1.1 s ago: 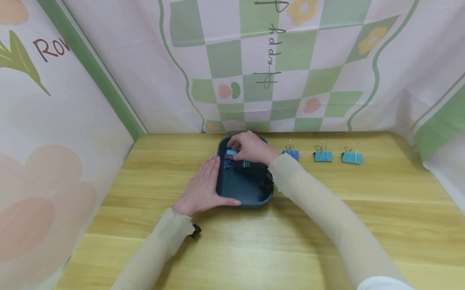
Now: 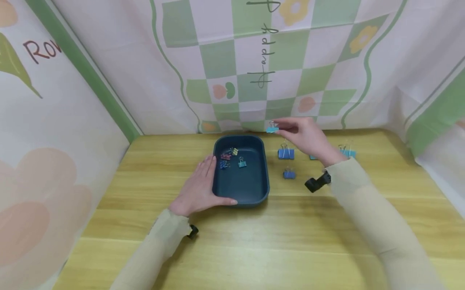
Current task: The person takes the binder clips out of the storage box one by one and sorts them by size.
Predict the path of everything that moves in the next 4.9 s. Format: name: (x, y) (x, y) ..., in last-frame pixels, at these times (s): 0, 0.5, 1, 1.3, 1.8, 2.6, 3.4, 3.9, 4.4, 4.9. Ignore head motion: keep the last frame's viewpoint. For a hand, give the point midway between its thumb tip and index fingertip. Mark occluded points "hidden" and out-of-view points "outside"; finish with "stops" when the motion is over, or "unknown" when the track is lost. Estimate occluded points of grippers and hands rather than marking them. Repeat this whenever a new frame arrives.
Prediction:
medium teal binder clip: (272, 129) (297, 127) (317, 131) (323, 141) (322, 169) (319, 173) stops
right hand: (284, 127) (310, 125) (332, 129) (336, 140) (334, 165) (336, 169) (310, 148) (279, 155) (250, 150) (232, 145)

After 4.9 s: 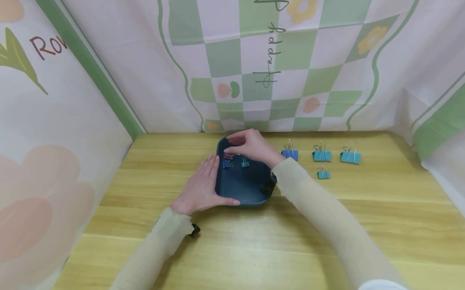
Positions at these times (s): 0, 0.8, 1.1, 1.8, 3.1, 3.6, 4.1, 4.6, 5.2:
pink binder clip: (229, 156) (228, 155) (228, 157) (229, 151) (264, 139) (297, 140) (324, 149) (350, 164) (355, 173)
right hand: (236, 145) (236, 153) (239, 150) (239, 148) (273, 136) (305, 139) (337, 149) (362, 162) (368, 170)

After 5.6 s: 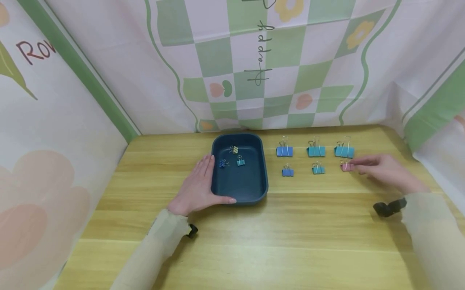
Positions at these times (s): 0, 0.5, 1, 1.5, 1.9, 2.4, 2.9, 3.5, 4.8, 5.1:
small teal binder clip: (240, 162) (240, 162) (240, 162) (240, 162) (240, 162) (240, 162) (240, 162) (240, 162) (243, 148) (252, 142)
right hand: (361, 165) (361, 168) (359, 151) (319, 142) (285, 153) (257, 159) (248, 155) (248, 158) (253, 146) (263, 140)

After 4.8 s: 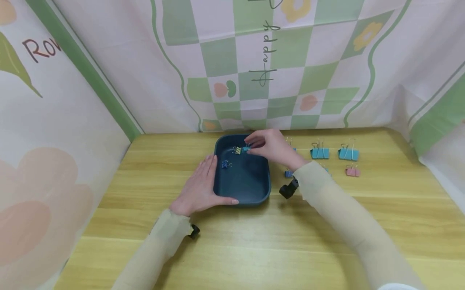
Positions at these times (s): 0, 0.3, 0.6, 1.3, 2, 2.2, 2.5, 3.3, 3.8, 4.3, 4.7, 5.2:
small teal binder clip: (246, 149) (255, 143) (266, 141) (288, 142) (296, 166) (294, 174) (293, 190) (294, 195) stops
right hand: (256, 147) (266, 141) (277, 138) (300, 141) (308, 164) (307, 173) (303, 186) (303, 192) (302, 184) (291, 162) (270, 155) (244, 147)

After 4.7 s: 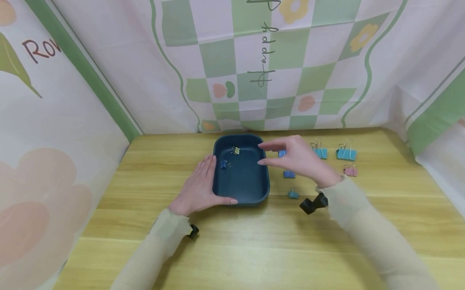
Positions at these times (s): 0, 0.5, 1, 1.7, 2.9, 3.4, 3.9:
small blue binder clip: (224, 164) (224, 164) (224, 164) (228, 167) (242, 143) (270, 140) (300, 144)
right hand: (269, 155) (243, 147) (232, 151) (237, 163) (253, 140) (280, 136) (310, 140)

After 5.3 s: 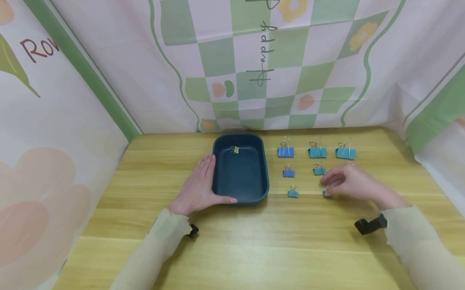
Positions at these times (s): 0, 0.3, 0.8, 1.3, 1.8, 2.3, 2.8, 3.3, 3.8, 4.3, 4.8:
small yellow binder clip: (236, 150) (236, 150) (236, 150) (236, 150) (236, 150) (234, 150) (233, 154) (231, 160) (230, 157) (241, 147) (282, 138)
right hand: (331, 189) (333, 182) (318, 154) (281, 152) (252, 140) (243, 145) (243, 150) (240, 159) (240, 154) (253, 148) (291, 137)

